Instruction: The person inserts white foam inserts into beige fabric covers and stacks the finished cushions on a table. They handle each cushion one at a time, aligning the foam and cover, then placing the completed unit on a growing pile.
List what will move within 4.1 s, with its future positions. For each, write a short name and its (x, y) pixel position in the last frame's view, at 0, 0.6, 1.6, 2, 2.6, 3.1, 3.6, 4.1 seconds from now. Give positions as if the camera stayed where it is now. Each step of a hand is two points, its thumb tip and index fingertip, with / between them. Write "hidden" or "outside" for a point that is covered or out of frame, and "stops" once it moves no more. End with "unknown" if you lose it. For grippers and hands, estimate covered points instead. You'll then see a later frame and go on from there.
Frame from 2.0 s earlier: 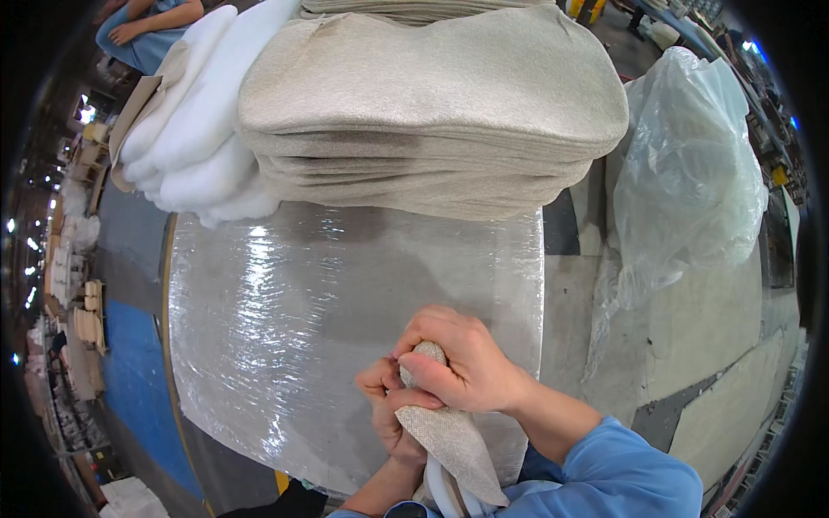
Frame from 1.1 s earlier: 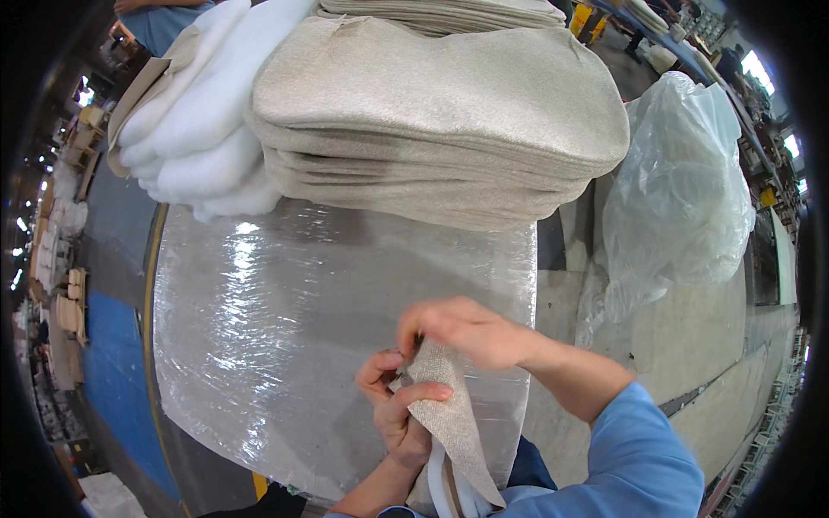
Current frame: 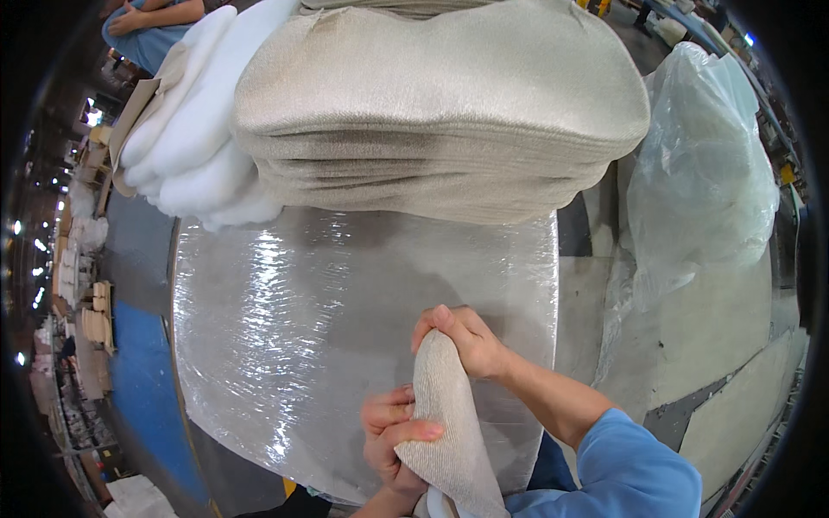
beige fabric-covered foam cushion: (449, 434) (455, 459) (490, 417) outside (453, 503) (482, 503) outside outside
left hand: (442, 437)/(439, 429) (475, 464)/(471, 460) (375, 316)/(397, 288) outside/(336, 306) outside/(343, 376) outside/(407, 445) outside (473, 515)/(374, 433)
right hand: (437, 305)/(420, 351) (451, 415)/(425, 396) (505, 263)/(455, 272) (690, 499)/(587, 323) (578, 489)/(456, 285) outside/(448, 396) outside/(625, 371) (564, 492)/(650, 410)

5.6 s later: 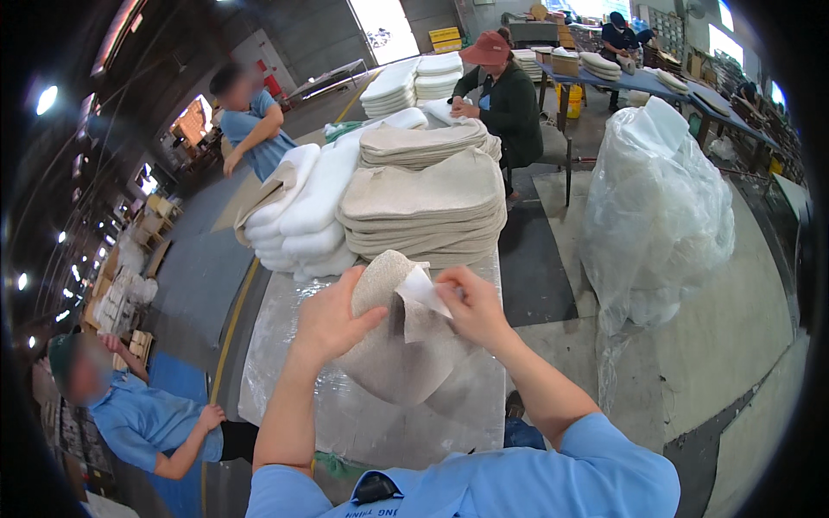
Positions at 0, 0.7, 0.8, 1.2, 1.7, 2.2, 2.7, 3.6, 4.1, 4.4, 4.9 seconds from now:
beige fabric-covered foam cushion: (404, 332) (393, 348) (387, 349) (386, 356) (383, 347) (384, 355) (384, 360) (390, 456) (396, 451) (394, 475) (394, 438)
small white foam scrap: hidden hidden hidden (400, 305) (430, 309) (436, 327) (441, 341) (480, 413) (314, 447) hidden hidden
left hand: (384, 313)/(366, 275) (371, 336)/(357, 288) (378, 328)/(364, 290) (396, 294)/(374, 297) (369, 281)/(363, 282) (366, 290)/(358, 284) (358, 321)/(345, 308) outside/(377, 512) (402, 507)/(394, 485) (399, 510)/(393, 485) (388, 512)/(381, 493)
right hand: (438, 287)/(446, 286) (445, 318)/(455, 316) (411, 318)/(424, 308) (400, 322)/(408, 321) (430, 317)/(444, 320) (450, 397)/(451, 388) (431, 341)/(431, 339) (489, 412)/(479, 405) (319, 448)/(315, 446) (379, 442)/(380, 437) (335, 468)/(317, 460)

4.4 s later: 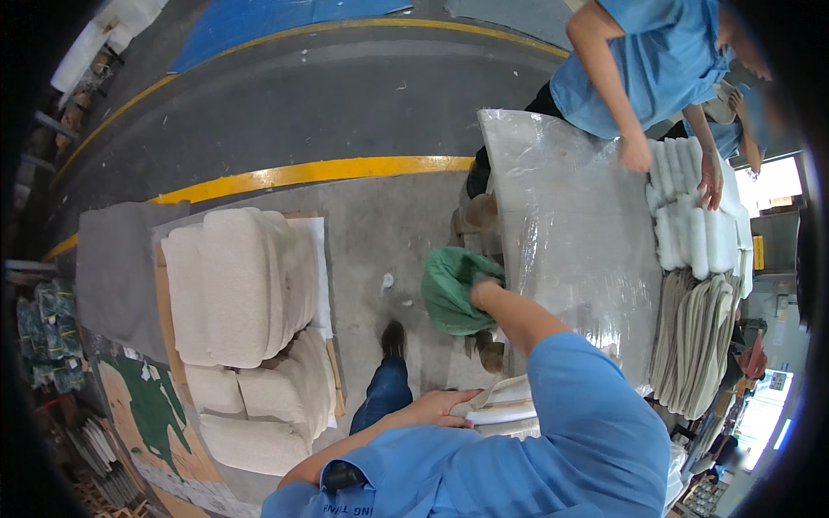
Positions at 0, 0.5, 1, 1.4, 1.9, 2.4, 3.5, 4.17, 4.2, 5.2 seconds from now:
beige fabric-covered foam cushion: (514, 405) (543, 379) (603, 435) (627, 429) (654, 433) (645, 457) (644, 445) (632, 474) (639, 472) (588, 416)
left hand: (474, 427)/(482, 390) (459, 411)/(463, 377) (567, 447)/(591, 411) (647, 455)/(683, 413) (667, 444)/(688, 408) (639, 465)/(670, 448) (633, 474)/(667, 451) (639, 514)/(670, 467) (640, 515)/(673, 466) (542, 419)/(574, 394)
right hand: (474, 303)/(475, 296) (450, 282)/(447, 248) (656, 404)/(661, 390) (637, 443)/(633, 432) (614, 443)/(616, 429) (682, 446)/(679, 423) (666, 435)/(660, 420) (672, 430)/(660, 421) (676, 430)/(664, 423) (631, 427)/(623, 422)

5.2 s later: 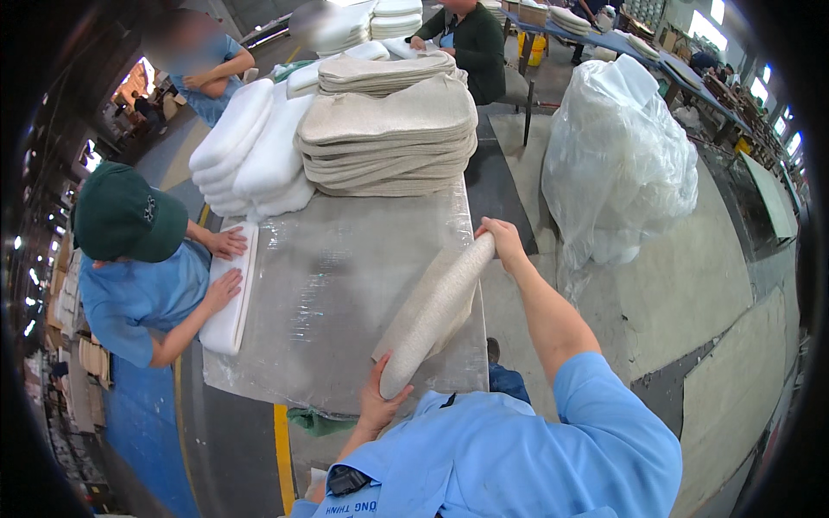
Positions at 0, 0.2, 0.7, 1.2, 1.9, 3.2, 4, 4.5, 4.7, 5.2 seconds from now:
beige fabric-covered foam cushion: (434, 315) (441, 318) (443, 374) (454, 365) (452, 377) (440, 381) (441, 373) (417, 361) (389, 291) (427, 269)
left hand: (411, 387)/(388, 351) (409, 391)/(391, 356) (393, 405)/(391, 378) (431, 348)/(420, 347) (443, 348)/(432, 349) (394, 356)/(390, 366) (350, 388)/(347, 393) (320, 367)/(333, 367) (335, 296)/(332, 287) (380, 330)/(373, 287)
right hand: (483, 217)/(477, 231) (503, 221)/(496, 235) (516, 327)/(515, 327) (505, 338)/(515, 326) (510, 349)/(526, 340) (447, 338)/(451, 332) (483, 348)/(513, 333) (474, 328)/(478, 335) (475, 305)/(468, 303) (511, 289)/(509, 277)

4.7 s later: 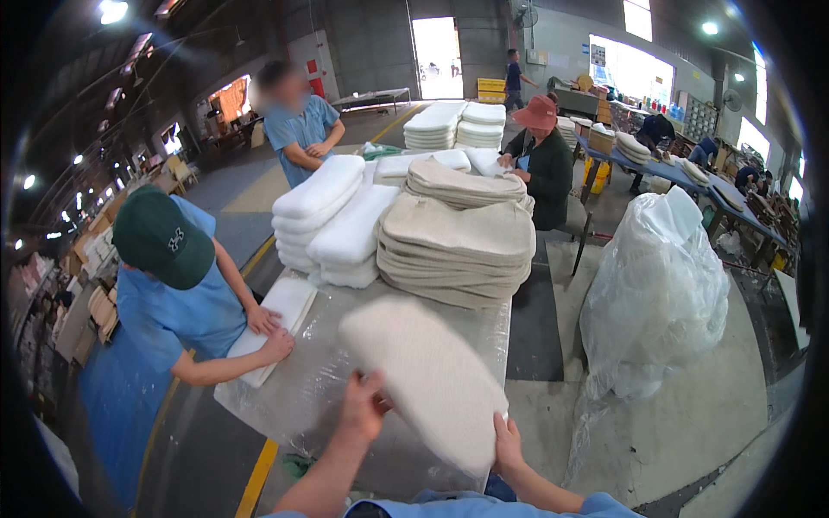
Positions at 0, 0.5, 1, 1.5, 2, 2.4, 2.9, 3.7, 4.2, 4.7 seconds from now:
beige fabric-covered foam cushion: (425, 383) (467, 373) (446, 475) (438, 480) (441, 480) (440, 481) (438, 478) (417, 423) (453, 381) (443, 378)
left hand: (379, 373)/(376, 364) (412, 412)/(417, 375) (419, 507)/(437, 480) (437, 448)/(433, 436) (444, 440)/(434, 443) (442, 443)/(434, 440) (377, 477)/(362, 491) (353, 388)/(347, 386) (425, 408)/(409, 381) (374, 302)/(381, 303)
right hand: (496, 414)/(490, 412) (534, 406)/(535, 395) (510, 465)/(505, 462) (459, 449)/(461, 445) (452, 444)/(458, 444) (452, 442)/(456, 440) (501, 472)/(514, 480) (510, 377)/(497, 392) (525, 381)/(500, 376) (515, 445)/(499, 436)

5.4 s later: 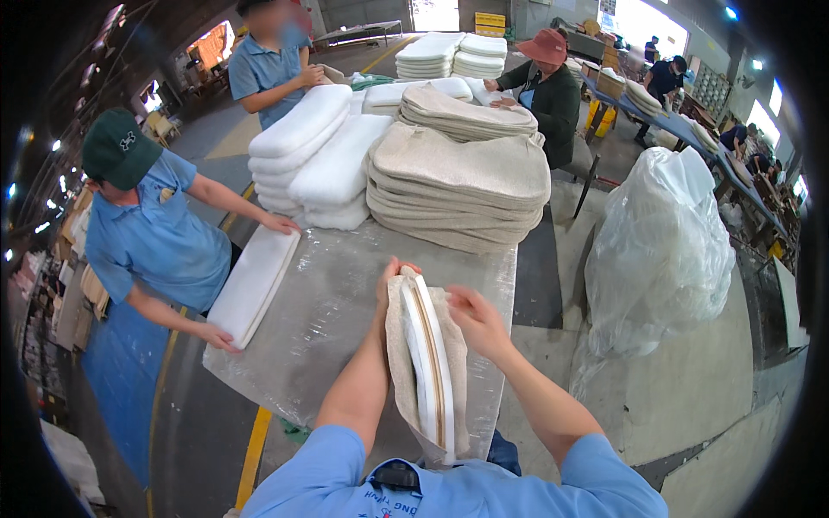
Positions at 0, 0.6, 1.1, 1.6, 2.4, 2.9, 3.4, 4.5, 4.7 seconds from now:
beige fabric-covered foam cushion: (426, 365) (435, 362) (435, 364) (432, 355) (423, 341) (429, 339) (425, 341) (431, 329) (433, 325)
left hand: (393, 256)/(414, 267) (415, 286)/(416, 273) (406, 277)/(410, 281) (403, 286)/(408, 285) (410, 289)/(413, 286) (414, 296)/(418, 292) (398, 299)/(398, 288) (411, 293)/(411, 280) (415, 297)/(413, 280)
right hand: (452, 310)/(450, 288) (417, 272)/(418, 269) (414, 272)/(415, 267) (415, 287)/(414, 286) (431, 267)/(422, 278) (402, 274)/(396, 285) (402, 286)/(393, 285) (410, 279)/(399, 275) (412, 283)/(400, 275)

